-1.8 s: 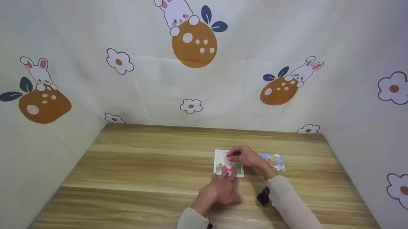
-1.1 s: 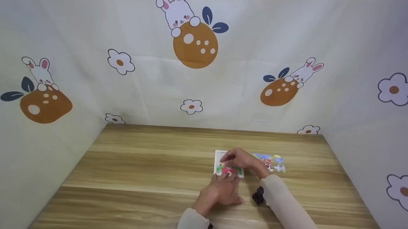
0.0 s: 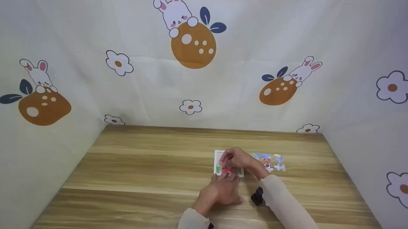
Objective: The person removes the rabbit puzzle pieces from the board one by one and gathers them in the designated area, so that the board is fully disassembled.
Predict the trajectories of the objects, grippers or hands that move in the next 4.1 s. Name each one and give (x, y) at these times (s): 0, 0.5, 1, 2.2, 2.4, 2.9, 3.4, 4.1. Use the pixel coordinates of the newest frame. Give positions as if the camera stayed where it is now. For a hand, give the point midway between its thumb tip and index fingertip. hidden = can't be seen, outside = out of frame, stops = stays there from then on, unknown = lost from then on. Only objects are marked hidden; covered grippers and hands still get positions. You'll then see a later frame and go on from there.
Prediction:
green and pink corner puzzle piece: (220, 169) (234, 160) (248, 159) (259, 177) stops
right hand: (220, 165) (231, 155) (246, 155) (257, 174) (255, 172) (247, 164) (239, 163) (228, 166)

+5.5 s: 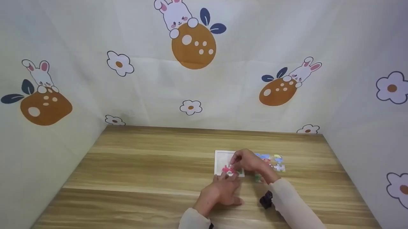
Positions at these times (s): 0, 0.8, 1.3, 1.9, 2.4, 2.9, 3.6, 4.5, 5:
red puzzle piece: (229, 170) (249, 163) (263, 171) (269, 177) stops
mostly green corner puzzle piece: (239, 171) (239, 171) (239, 171) (239, 171) (239, 171) (239, 171) (236, 171) (236, 169) (253, 166)
left hand: (241, 193) (239, 193) (240, 193) (240, 193) (240, 194) (227, 183) (217, 185) stops
right hand: (230, 168) (251, 163) (265, 171) (272, 177) (269, 176) (251, 168) (235, 172) (235, 167) (253, 163)

